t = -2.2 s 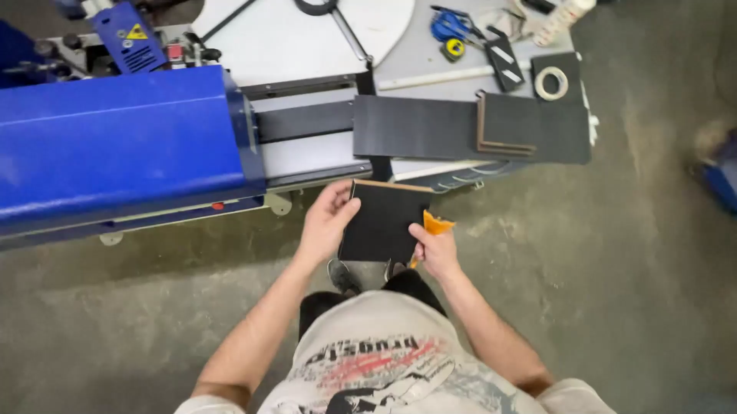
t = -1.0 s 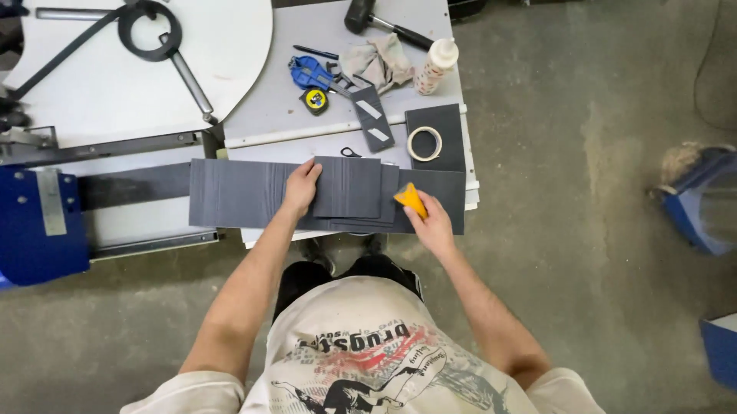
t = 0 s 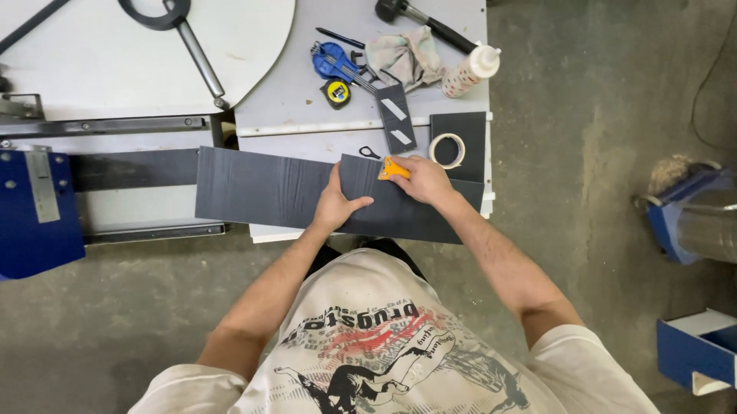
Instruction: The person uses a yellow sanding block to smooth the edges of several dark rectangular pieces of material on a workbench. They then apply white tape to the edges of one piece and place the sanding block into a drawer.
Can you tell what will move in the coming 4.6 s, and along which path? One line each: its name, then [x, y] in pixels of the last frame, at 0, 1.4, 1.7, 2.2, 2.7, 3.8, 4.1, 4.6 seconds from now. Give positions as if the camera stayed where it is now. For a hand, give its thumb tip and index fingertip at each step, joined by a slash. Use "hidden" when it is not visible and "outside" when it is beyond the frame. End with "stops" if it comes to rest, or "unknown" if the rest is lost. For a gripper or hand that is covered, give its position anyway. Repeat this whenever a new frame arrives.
yellow scraper tool: [393, 170] [357, 157] [368, 159] [428, 197] [420, 200] [413, 185] [411, 181] [393, 173]
small dark panel: [372, 189] [374, 197] [369, 190] [369, 190] [349, 197] [364, 191] stops
left hand: [374, 199]/[339, 162] [374, 199]/[340, 164] [337, 177]/[321, 158] [282, 150]/[265, 153] [333, 154]/[335, 166] [364, 186]/[333, 179] stops
right hand: [391, 177]/[391, 157] [358, 162]/[350, 146] [368, 168]/[362, 145] [418, 195]/[414, 191] [403, 197]/[395, 190] [409, 194]/[414, 172] [408, 190]/[409, 169] [391, 180]/[387, 159]

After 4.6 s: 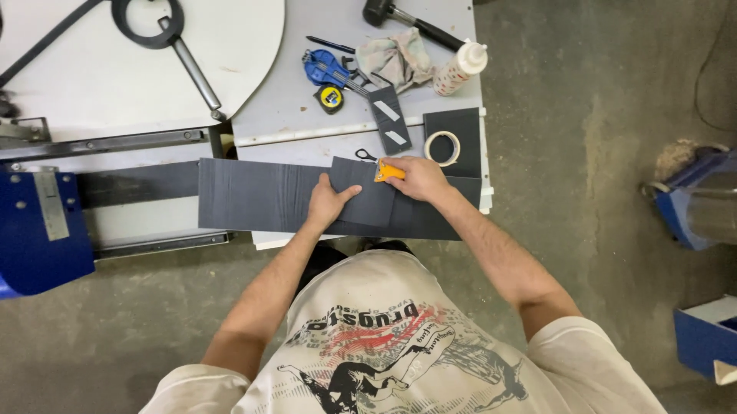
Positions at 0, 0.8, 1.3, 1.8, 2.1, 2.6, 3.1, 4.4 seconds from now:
yellow scraper tool: [389, 173] [348, 156] [371, 190] [404, 190] [405, 191] [405, 177] [432, 172] [389, 158]
small dark panel: [362, 192] [362, 196] [362, 197] [362, 197] [362, 197] [275, 207] [270, 202] [265, 203]
small dark panel: [423, 217] [423, 217] [423, 217] [423, 217] [423, 217] [423, 217] [423, 217] [391, 211]
left hand: [360, 187]/[334, 184] [361, 188]/[334, 183] [356, 178]/[354, 181] [370, 164]/[363, 157] [323, 153]/[322, 153] [236, 171]/[241, 184] [246, 178]/[222, 183] [364, 209]/[347, 175]
right hand: [388, 180]/[382, 159] [349, 162]/[338, 143] [368, 202]/[368, 176] [387, 191]/[395, 195] [389, 192]/[396, 195] [401, 182]/[407, 175] [418, 170]/[420, 168] [386, 165]/[386, 145]

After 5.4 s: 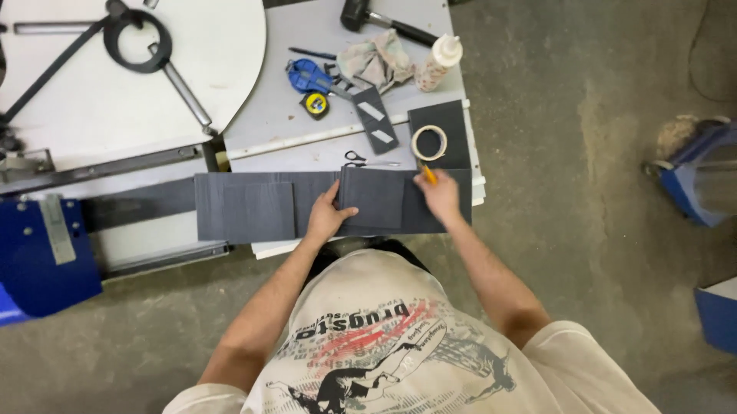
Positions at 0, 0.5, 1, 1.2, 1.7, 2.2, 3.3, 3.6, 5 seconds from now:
yellow scraper tool: [428, 175] [418, 197] [419, 191] [410, 179] [402, 180] [345, 171] [370, 171] [374, 188] [388, 179]
small dark panel: [373, 198] [391, 194] [374, 199] [366, 198] [364, 200] [360, 203] [282, 216] [250, 216] [272, 214]
left hand: [357, 211]/[337, 182] [391, 217]/[386, 191] [351, 195]/[338, 197] [341, 195]/[332, 205] [356, 206]/[333, 206] [355, 206]/[334, 205] [276, 221]/[264, 220] [240, 222]/[228, 233] [352, 219]/[336, 195]
right hand: [415, 177]/[424, 178] [395, 194]/[399, 211] [401, 193]/[404, 199] [414, 185]/[415, 174] [404, 189]/[401, 171] [347, 178]/[340, 160] [369, 178]/[369, 159] [376, 196]/[376, 176] [386, 188]/[385, 170]

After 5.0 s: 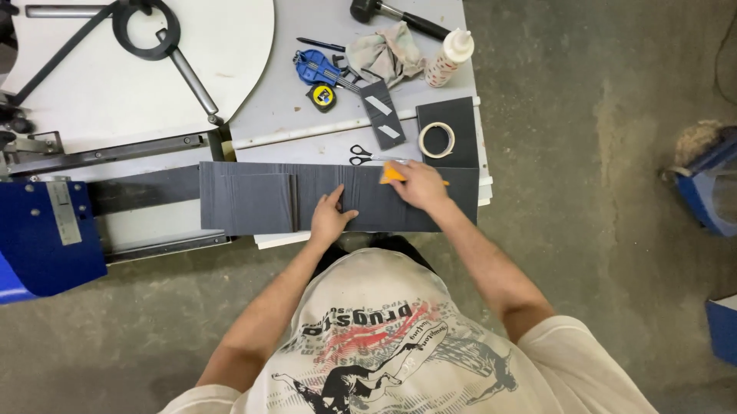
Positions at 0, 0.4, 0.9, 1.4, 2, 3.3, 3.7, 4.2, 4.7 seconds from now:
yellow scraper tool: [393, 174] [393, 172] [420, 196] [415, 178] [403, 191] [453, 121] [417, 107] [490, 121] [499, 125]
small dark panel: [374, 198] [375, 198] [363, 201] [374, 200] [373, 208] [242, 201] stops
roll of white tape: [436, 139] [436, 139] [436, 139] [436, 139] [436, 139] [435, 137] [389, 118] stops
left hand: [355, 212]/[340, 187] [354, 210]/[341, 188] [352, 174]/[343, 178] [357, 198]/[354, 198] [359, 212]/[330, 208] [214, 213]/[214, 219] [224, 211]/[204, 221] [373, 185]/[368, 172] [387, 175]/[376, 168]
right hand: [390, 182]/[390, 164] [389, 176]/[394, 166] [405, 193]/[400, 187] [401, 179]/[402, 178] [402, 199]/[404, 182] [453, 136]/[461, 134] [411, 115]/[421, 116] [468, 133]/[478, 130] [477, 129]/[491, 129]

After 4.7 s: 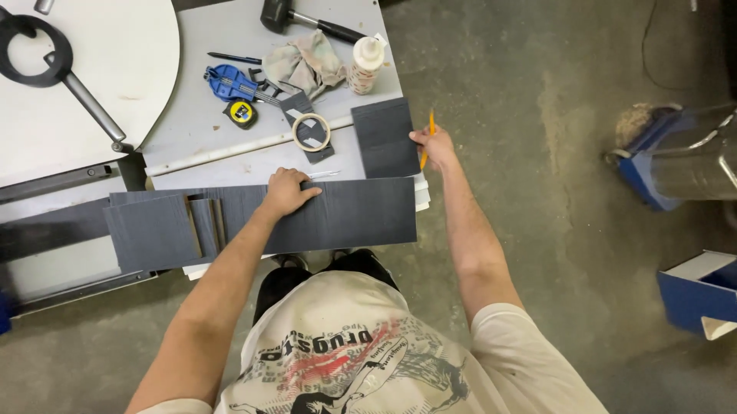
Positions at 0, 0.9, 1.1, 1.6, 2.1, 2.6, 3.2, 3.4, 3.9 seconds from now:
yellow scraper tool: [431, 129] [408, 194] [406, 188] [304, 199] [369, 220] [361, 207] [293, 191] [284, 197] [367, 221]
larger dark rectangular panel: [385, 139] [346, 190] [343, 179] [234, 209] [317, 216] stops
left hand: [319, 190]/[309, 183] [319, 158]/[314, 149] [307, 208]/[303, 197] [198, 241]/[194, 231] [284, 191]/[276, 186] [284, 226]/[268, 205] [285, 234]/[272, 214] [285, 234]/[272, 216] [287, 222]/[274, 208]
right hand: [410, 134]/[424, 133] [380, 197]/[400, 205] [377, 188]/[395, 198] [278, 211]/[298, 213] [350, 231]/[362, 224] [356, 215]/[367, 199] [290, 199]/[286, 180] [285, 203]/[272, 186] [358, 221]/[361, 215]

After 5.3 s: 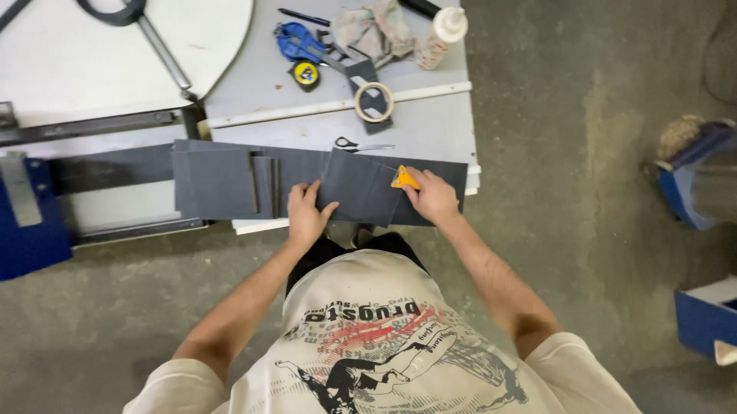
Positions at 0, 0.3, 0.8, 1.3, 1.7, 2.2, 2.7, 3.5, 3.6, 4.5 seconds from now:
yellow scraper tool: [404, 178] [351, 153] [331, 186] [417, 196] [382, 185] [305, 164] [430, 100] [388, 128] [380, 148] [372, 144]
larger dark rectangular panel: [360, 187] [361, 191] [356, 195] [364, 189] [324, 180] [194, 186] stops
roll of white tape: [373, 101] [373, 101] [373, 101] [373, 101] [373, 101] [373, 101] [410, 102] [426, 108] stops
narrow dark piece with white tape strips: [371, 97] [371, 97] [371, 97] [371, 97] [371, 97] [371, 97] [371, 97] [354, 121] [343, 146] [329, 182]
left hand: [334, 204]/[316, 183] [336, 204]/[314, 185] [308, 196]/[307, 189] [327, 168]/[322, 177] [300, 180]/[275, 167] [204, 191]/[159, 182] [287, 180]/[273, 167] [323, 159]/[316, 152] [336, 154]/[327, 145] [324, 164]/[351, 176]
right hand: [405, 187]/[408, 171] [353, 160]/[348, 144] [334, 191]/[321, 177] [408, 196]/[408, 197] [371, 185]/[374, 180] [295, 169]/[297, 162] [423, 104]/[430, 108] [370, 138]/[379, 135] [362, 161]/[368, 154] [350, 153]/[350, 125]

